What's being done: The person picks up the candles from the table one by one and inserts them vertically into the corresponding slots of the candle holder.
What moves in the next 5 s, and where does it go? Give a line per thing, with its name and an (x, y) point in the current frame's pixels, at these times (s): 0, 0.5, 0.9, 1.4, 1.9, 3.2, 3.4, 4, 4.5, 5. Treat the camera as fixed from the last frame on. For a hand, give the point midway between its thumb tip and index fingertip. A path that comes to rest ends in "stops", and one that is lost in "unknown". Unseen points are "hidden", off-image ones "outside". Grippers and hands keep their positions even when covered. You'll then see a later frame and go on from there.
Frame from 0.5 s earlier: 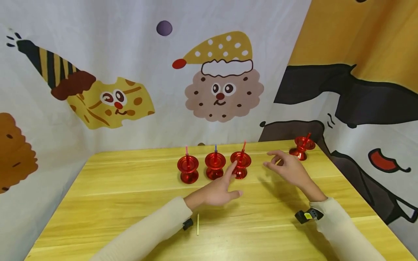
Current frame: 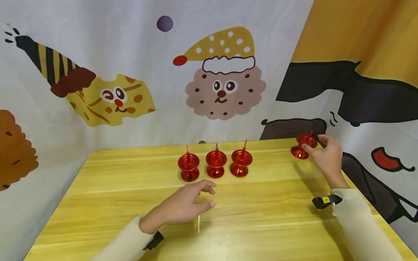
red metal candle holder: (304, 146) (304, 146) (303, 147) (299, 150) (291, 154) (274, 165) (271, 167) (264, 176) (257, 183) (254, 186)
thin yellow candle: (199, 223) (199, 223) (199, 220) (202, 224) (203, 224) (220, 205) (226, 198) (241, 178) (252, 167) (258, 165)
left hand: (218, 195) (197, 221) (199, 229) (202, 230) (200, 230) (217, 208) (225, 203) (241, 186) (254, 172) (261, 168)
right hand: (314, 141) (312, 139) (310, 139) (304, 144) (295, 148) (277, 159) (274, 162) (266, 171) (258, 179) (253, 181)

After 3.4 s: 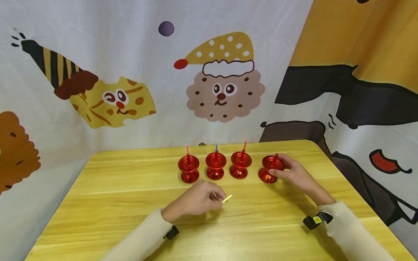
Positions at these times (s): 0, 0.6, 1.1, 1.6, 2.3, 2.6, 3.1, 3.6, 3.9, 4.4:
red metal candle holder: (270, 168) (263, 177) (256, 184) (253, 187) (253, 187) (253, 187) (253, 188) (253, 187) (254, 187) (260, 177)
thin yellow candle: (226, 199) (240, 180) (251, 168) (257, 166) (257, 168) (258, 168) (258, 168) (259, 169) (259, 169) (266, 159)
left hand: (224, 204) (241, 187) (253, 173) (260, 169) (260, 171) (261, 171) (261, 171) (260, 172) (256, 175) (220, 178)
right hand: (273, 163) (265, 173) (257, 180) (253, 182) (253, 183) (253, 183) (253, 183) (253, 183) (253, 185) (261, 175)

